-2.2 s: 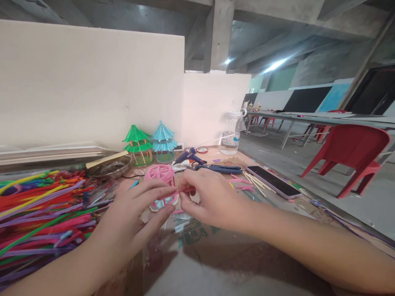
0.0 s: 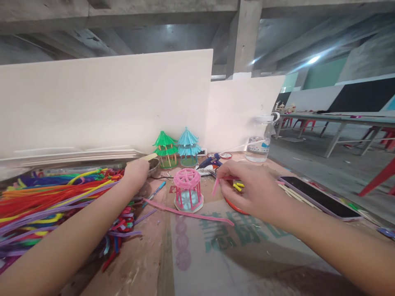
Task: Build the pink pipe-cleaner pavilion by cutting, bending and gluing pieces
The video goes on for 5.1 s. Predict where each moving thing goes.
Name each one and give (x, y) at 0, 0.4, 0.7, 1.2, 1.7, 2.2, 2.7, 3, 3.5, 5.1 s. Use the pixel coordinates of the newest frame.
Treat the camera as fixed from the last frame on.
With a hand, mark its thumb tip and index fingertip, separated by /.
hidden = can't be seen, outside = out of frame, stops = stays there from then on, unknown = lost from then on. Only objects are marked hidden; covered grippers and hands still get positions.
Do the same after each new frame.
orange and yellow handled scissors: (236, 191) (236, 191) (236, 191) (236, 191) (236, 191) (236, 191) (229, 190) (232, 183) (223, 191) (227, 201)
pink pipe cleaner with a bent tip: (218, 179) (221, 175) (224, 175) (251, 168) (234, 134) (249, 128) (263, 165) (219, 127) (199, 138) (225, 171)
left hand: (148, 170)/(146, 168) (152, 203)/(158, 205) (159, 210)/(163, 217) (220, 180)/(220, 181) (199, 162)/(196, 169) (198, 161)/(197, 166) (199, 167)/(195, 179) (181, 148)/(177, 159) (176, 148)/(169, 161) (202, 179)/(196, 183)
right hand: (224, 181)/(221, 185) (227, 178)/(225, 182) (229, 176)/(226, 181) (222, 172)/(217, 178) (234, 167)/(233, 175) (210, 158)/(217, 168) (241, 198)/(228, 183) (241, 190)/(226, 175) (227, 198)/(210, 186) (231, 217)/(214, 204)

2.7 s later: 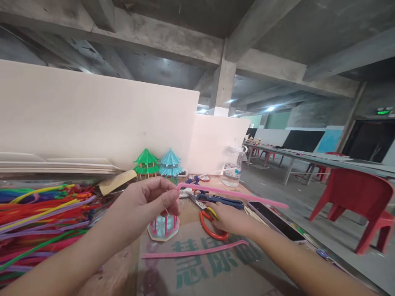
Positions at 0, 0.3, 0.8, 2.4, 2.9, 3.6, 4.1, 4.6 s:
orange and yellow handled scissors: (207, 215) (211, 208) (202, 216) (205, 226) (204, 226) (205, 225) (214, 200) (210, 214)
pink pipe cleaner with a bent tip: (233, 194) (202, 159) (185, 166) (205, 196) (211, 203) (205, 201) (196, 232) (196, 232)
left hand: (182, 192)/(177, 203) (169, 173)/(163, 182) (164, 172)/(155, 184) (184, 203)/(177, 207) (185, 202)/(177, 204) (187, 203)/(180, 207) (179, 206)/(178, 209) (180, 211)/(173, 217)
right hand: (218, 225)/(207, 208) (218, 216)/(206, 200) (205, 224)/(190, 211) (207, 242)/(192, 230) (210, 244)/(194, 232) (204, 233)/(191, 229) (202, 206)/(203, 205) (212, 219)/(205, 207)

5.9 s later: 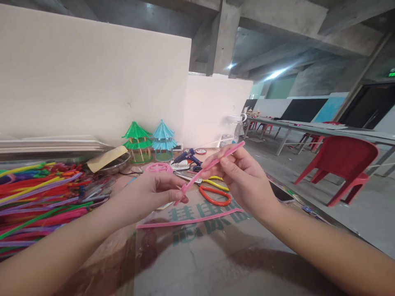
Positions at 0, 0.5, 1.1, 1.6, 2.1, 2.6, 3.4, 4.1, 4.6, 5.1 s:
pink pipe cleaner with a bent tip: (209, 168) (195, 171) (206, 164) (191, 148) (180, 145) (189, 159) (192, 161) (187, 156) (182, 150) (185, 152)
small pink pipe-cleaner pieces: (184, 192) (189, 198) (191, 199) (190, 192) (185, 186) (191, 196) (192, 199) (190, 197) stops
left hand: (190, 195)/(190, 202) (195, 202)/(193, 207) (198, 204)/(196, 209) (197, 191)/(196, 198) (191, 183)/(187, 192) (199, 193)/(195, 197) (199, 199)/(199, 199) (193, 193)/(194, 201) (190, 194)/(193, 202) (190, 192)/(192, 199)
right hand: (220, 157)/(221, 161) (187, 192)/(189, 193) (189, 189)/(194, 191) (183, 202)/(186, 212) (183, 201)/(186, 215) (186, 211)/(201, 206) (189, 207)/(193, 207) (186, 213)/(194, 209) (186, 213)/(181, 187) (191, 208)/(187, 182)

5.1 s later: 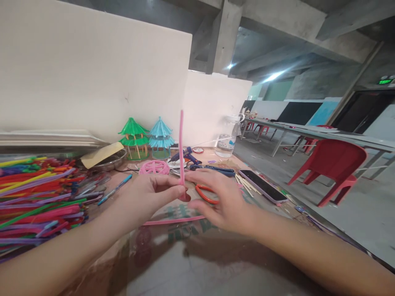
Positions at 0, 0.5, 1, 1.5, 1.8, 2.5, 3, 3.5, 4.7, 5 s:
orange and yellow handled scissors: (204, 190) (203, 185) (202, 166) (215, 171) (212, 177) (206, 181) (207, 181) (207, 182) (200, 187) (203, 172)
pink pipe cleaner with a bent tip: (181, 149) (183, 132) (172, 129) (160, 118) (169, 129) (171, 131) (173, 130) (171, 127) (170, 132) (173, 165)
small pink pipe-cleaner pieces: (185, 192) (177, 182) (169, 179) (156, 165) (160, 168) (161, 169) (163, 170) (162, 169) (160, 165) (156, 160)
left hand: (186, 190)/(187, 197) (178, 182)/(178, 192) (172, 177)/(173, 186) (162, 168)/(162, 177) (166, 173)/(164, 184) (165, 175)/(166, 182) (166, 175)/(168, 180) (165, 174)/(166, 185) (163, 168)/(165, 176) (159, 162)/(159, 173)
right hand: (186, 205)/(183, 180) (210, 190)/(198, 178) (207, 174)/(196, 159) (207, 179)/(201, 171) (202, 190)/(197, 179) (196, 197)/(202, 189) (198, 198)/(202, 189) (199, 202)/(200, 192) (184, 200)/(200, 195) (190, 178)/(198, 179)

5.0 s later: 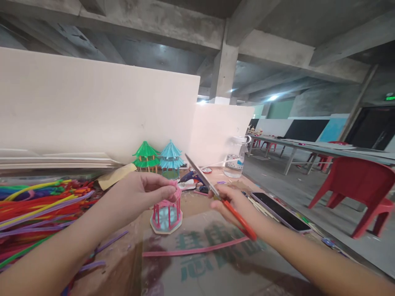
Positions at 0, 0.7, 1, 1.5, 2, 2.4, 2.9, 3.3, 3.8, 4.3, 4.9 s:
orange and yellow handled scissors: (220, 198) (208, 212) (202, 210) (226, 212) (217, 204) stops
long pink pipe cleaner: (197, 250) (197, 250) (197, 250) (197, 250) (186, 242) (181, 234) (205, 178) (177, 229) (180, 239) (163, 240) (168, 223)
left hand: (179, 187)/(177, 197) (179, 191)/(176, 196) (179, 190)/(176, 196) (179, 189)/(176, 191) (181, 190)/(176, 191) (179, 189)/(175, 188) (178, 188)/(176, 188) (179, 188)/(176, 189) (177, 187)/(174, 191) (179, 189)/(174, 194) (180, 189)/(175, 191)
right hand: (206, 203)/(213, 204) (208, 217)/(202, 209) (198, 212)/(195, 203) (226, 214)/(219, 207) (190, 248)/(187, 217) (189, 233)/(189, 233) (209, 188)/(213, 194) (191, 223)/(191, 227) (195, 195)/(187, 212) (193, 239)/(195, 242) (192, 280)/(172, 269)

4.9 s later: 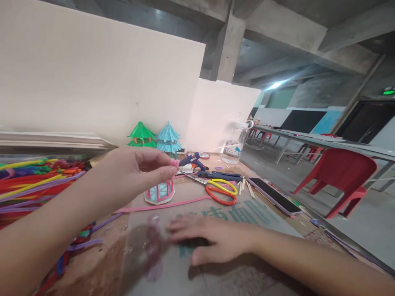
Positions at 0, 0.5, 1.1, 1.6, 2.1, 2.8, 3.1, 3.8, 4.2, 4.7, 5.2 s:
long pink pipe cleaner: (167, 206) (167, 206) (167, 206) (167, 206) (180, 205) (192, 171) (200, 167) (177, 193) (184, 191) stops
small pink pipe-cleaner pieces: (175, 164) (176, 171) (196, 202) (167, 210) (170, 210) (166, 210) (162, 198) (171, 214) stops
left hand: (180, 170)/(174, 173) (183, 177)/(178, 185) (199, 206)/(200, 218) (173, 208)/(170, 218) (172, 213)/(171, 220) (164, 209)/(166, 212) (161, 197)/(163, 201) (175, 217)/(172, 228) stops
right hand: (191, 259)/(170, 248) (187, 220)/(181, 227) (195, 202)/(194, 223) (185, 212)/(194, 223) (194, 206)/(187, 202) (214, 164)/(211, 168) (218, 160)/(215, 163) (243, 261)/(214, 277) (205, 210)/(201, 187) (207, 210)/(200, 191) (197, 210)/(194, 189)

